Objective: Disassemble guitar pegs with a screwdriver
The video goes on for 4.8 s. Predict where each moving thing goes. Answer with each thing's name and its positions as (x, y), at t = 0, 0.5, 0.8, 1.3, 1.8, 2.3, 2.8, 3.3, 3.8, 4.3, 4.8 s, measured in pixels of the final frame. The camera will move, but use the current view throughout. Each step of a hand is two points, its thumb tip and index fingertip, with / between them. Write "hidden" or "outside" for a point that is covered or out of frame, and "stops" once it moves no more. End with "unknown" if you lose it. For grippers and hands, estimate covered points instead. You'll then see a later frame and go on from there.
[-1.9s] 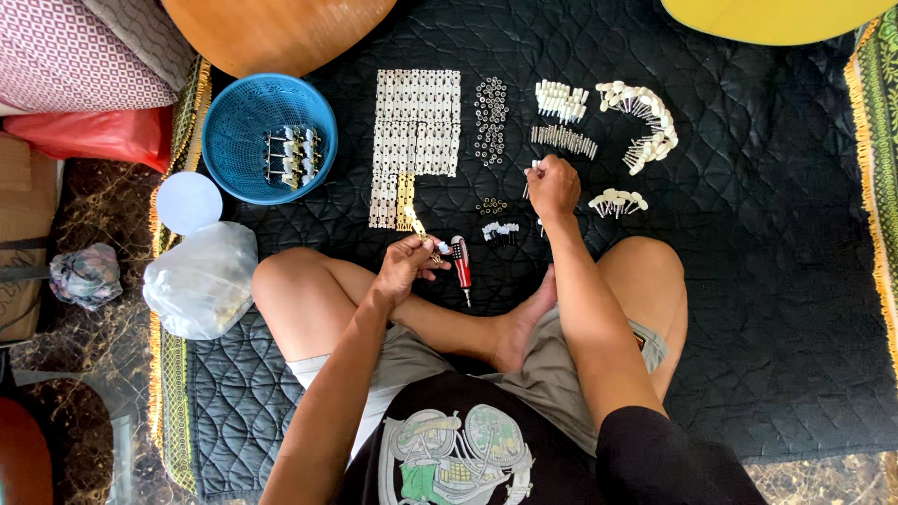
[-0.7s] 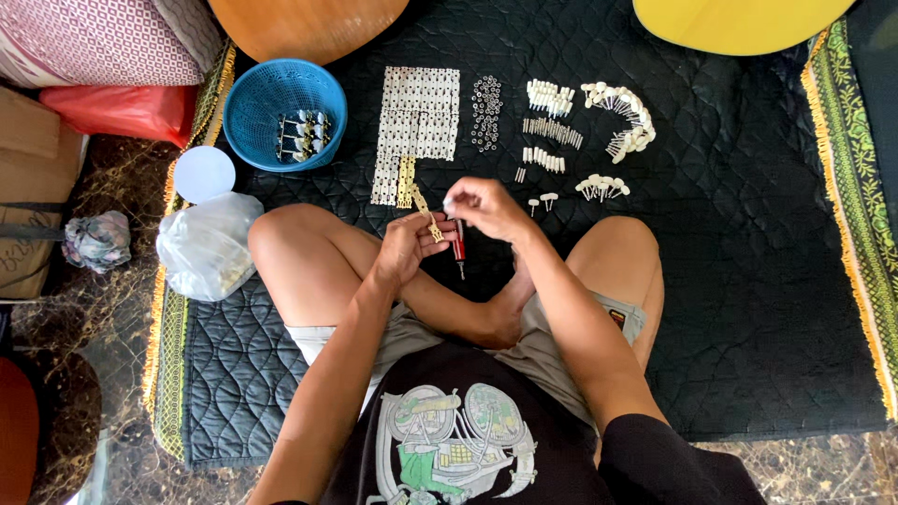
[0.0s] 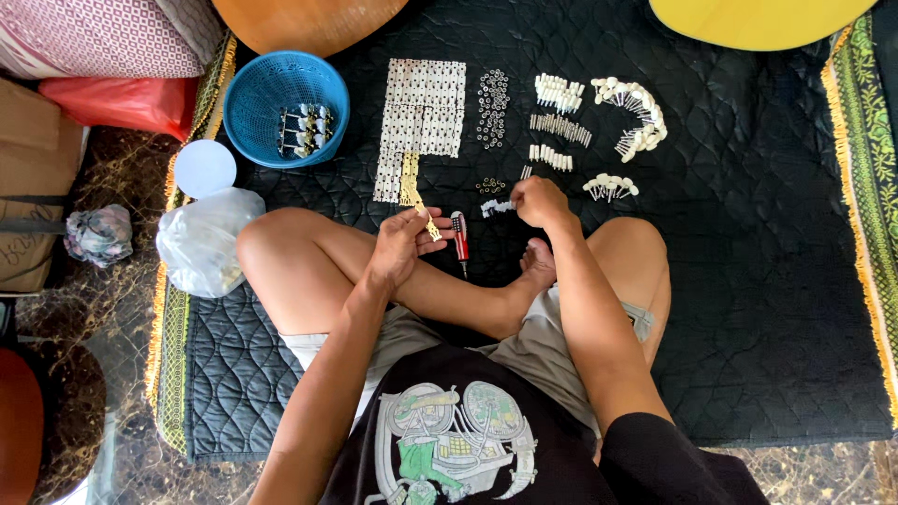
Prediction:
gold tuner base plate: (427, 219) (421, 219) (422, 221) (426, 219) (424, 208) (433, 182) (430, 181) (424, 180) stops
left hand: (427, 211)/(439, 212) (422, 214)/(434, 213) (422, 216)/(432, 213) (425, 219)/(432, 218) (420, 206)/(429, 210) (405, 208)/(409, 211) (405, 207)/(406, 208) (408, 208)/(409, 208) (413, 212)/(414, 208) (362, 196)/(366, 187) (358, 200)/(353, 207)
right hand: (515, 203)/(508, 203) (514, 202)/(504, 200) (513, 198)/(505, 198) (434, 228)/(429, 223) (426, 225)/(420, 217) (429, 196)/(425, 195) (426, 195)/(425, 193) (422, 195)/(421, 195) (419, 204)/(416, 196) (406, 187)/(410, 179) (296, 122)/(286, 123)

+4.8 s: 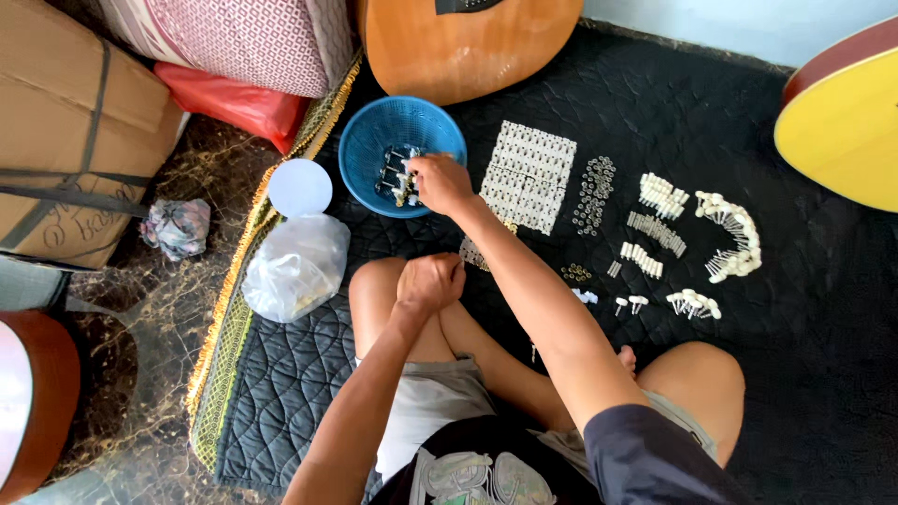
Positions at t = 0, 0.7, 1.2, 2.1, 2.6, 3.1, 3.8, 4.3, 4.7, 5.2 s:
stars-and-stripes screwdriver: (533, 349) (533, 349) (533, 349) (546, 319) (555, 320) (571, 307) (565, 303) (560, 305) (545, 310) (554, 311)
gold tuner assembly with white knobs: (406, 180) (405, 174) (510, 259) (497, 291) (494, 293) (478, 293) (495, 310) (491, 282) (490, 286) (496, 292)
white tuner knob with shaft: hidden hidden (524, 240) (526, 278) hidden hidden hidden hidden hidden hidden
left hand: (462, 269)/(454, 272) (460, 260)/(451, 265) (467, 261)/(468, 265) (511, 285)/(521, 272) (511, 282)/(515, 268) (494, 281)/(509, 284) (510, 289)/(530, 307) (486, 274)/(512, 281) (502, 281)/(495, 256) (512, 288)/(509, 269)
right hand: (417, 175)/(408, 173) (407, 153)/(405, 148) (529, 290)/(528, 275) (543, 321)/(554, 310) (550, 316)/(557, 288) (582, 323)/(585, 319) (543, 316)/(544, 310) (532, 301)/(537, 299) (523, 319)/(526, 320) (549, 325)/(563, 301)

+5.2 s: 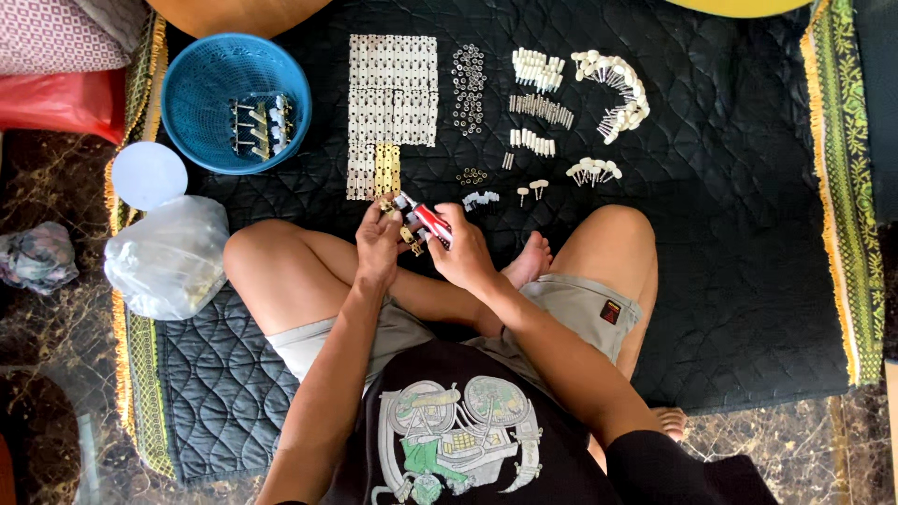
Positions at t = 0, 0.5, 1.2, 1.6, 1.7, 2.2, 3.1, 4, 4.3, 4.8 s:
left hand: (397, 214)/(390, 196) (401, 219)/(393, 197) (407, 219)/(400, 196) (406, 221)/(404, 198) stops
right hand: (431, 237)/(436, 208) (423, 233)/(426, 221) (424, 234)/(428, 224) (427, 233)/(430, 227) (433, 233)/(430, 232) (432, 229)/(428, 234) (429, 235)/(433, 214) (431, 232)/(437, 225) (426, 233)/(439, 212) (433, 226)/(440, 218)

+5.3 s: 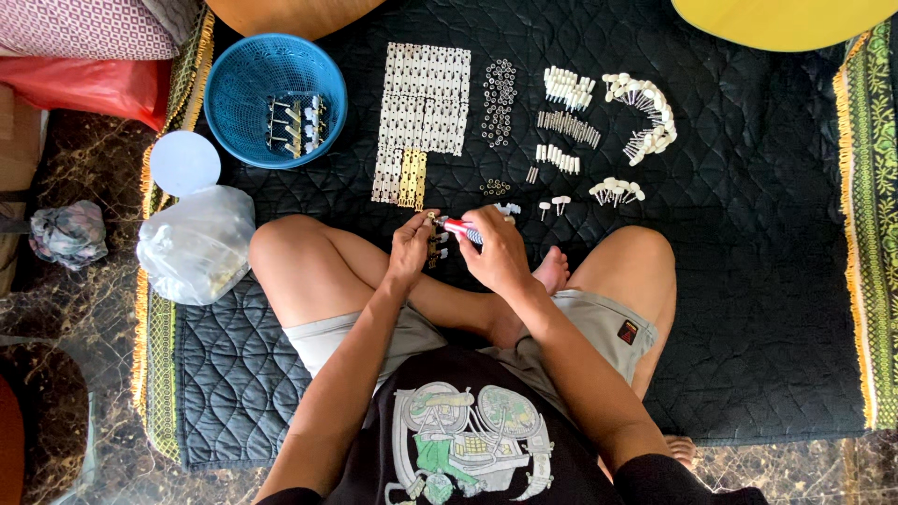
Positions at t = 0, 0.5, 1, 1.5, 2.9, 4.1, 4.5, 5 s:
stars-and-stripes screwdriver: (457, 227) (455, 225) (458, 227) (459, 231) (461, 227) (455, 229) (461, 230) (461, 252)
right hand: (459, 237)/(463, 219) (460, 235)/(458, 217) (456, 235)/(465, 225) (458, 238)/(457, 224) (457, 235)/(464, 218) (464, 242)/(454, 245) (462, 233)/(460, 221) (465, 259)/(465, 247)

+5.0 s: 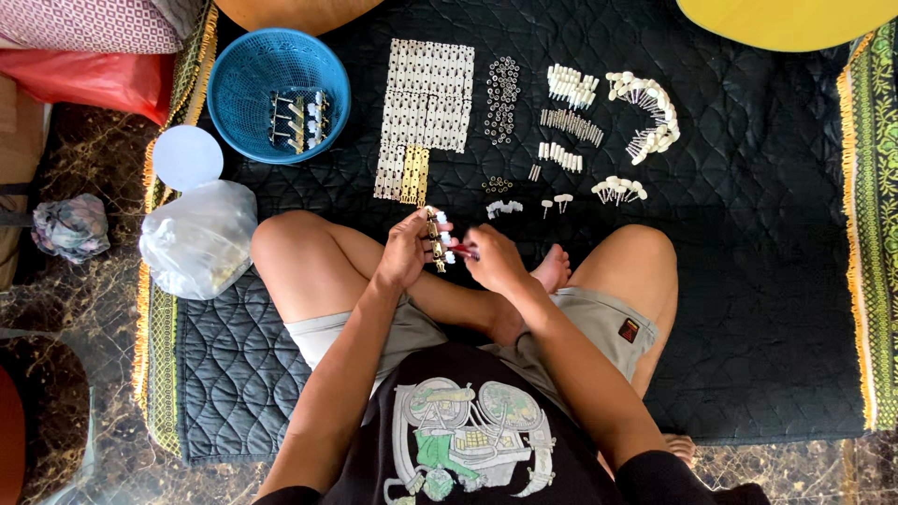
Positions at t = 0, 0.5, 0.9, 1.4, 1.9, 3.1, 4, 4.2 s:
stars-and-stripes screwdriver: (463, 251) (475, 265) stops
white tuner knob with shaft: (442, 217) (454, 232) (457, 235) (458, 236) (458, 233) hidden (461, 224) (455, 221)
white string roller post: hidden hidden hidden hidden (606, 138) (590, 163) stops
left hand: (426, 210)/(438, 213) (440, 222)/(453, 221) (443, 224)/(457, 224) (445, 224)/(458, 221) (444, 222)/(458, 221) (444, 219)/(453, 219) (457, 232)/(459, 221) (453, 234)/(453, 223)
right hand: (467, 259)/(467, 246) (461, 218)/(449, 228) (454, 240)/(452, 240) (455, 226)/(453, 224) (605, 138)/(614, 125) (460, 215)/(444, 207) (460, 210)/(453, 207) (496, 176)/(491, 174)

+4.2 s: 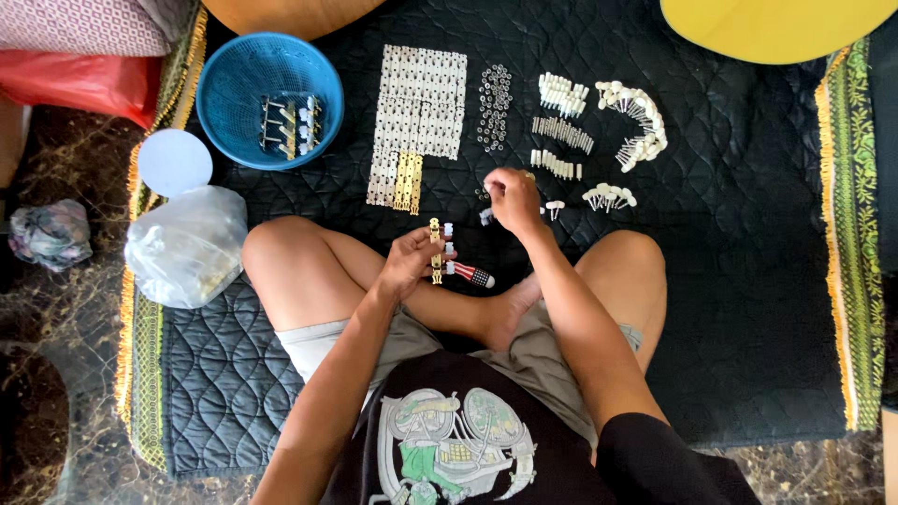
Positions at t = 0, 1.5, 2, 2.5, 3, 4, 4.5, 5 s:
stars-and-stripes screwdriver: (467, 274) (467, 274) (467, 274) (467, 274) (458, 270) (446, 239) (446, 247) (458, 236)
gold tuner assembly with white knobs: (438, 251) (437, 254) (435, 242) (433, 236) (428, 233) (414, 228) (415, 225) (425, 232)
white tuner knob with shaft: (448, 229) (450, 235) (507, 188) (486, 217) (478, 225) (478, 225) (478, 225) hidden
left hand: (446, 241)/(445, 230) (448, 242)/(449, 228) (446, 250)/(440, 231) (446, 243)/(441, 224) (436, 237)/(431, 216) (420, 229)/(410, 210) (420, 228)/(414, 209) (429, 237)/(427, 216)
right hand: (488, 183)/(484, 182) (446, 233)/(447, 230) (505, 189)/(508, 170) (491, 216)/(484, 217) (465, 270)/(471, 262) (448, 246)/(443, 233) (447, 240)/(441, 243) (454, 236)/(445, 220)

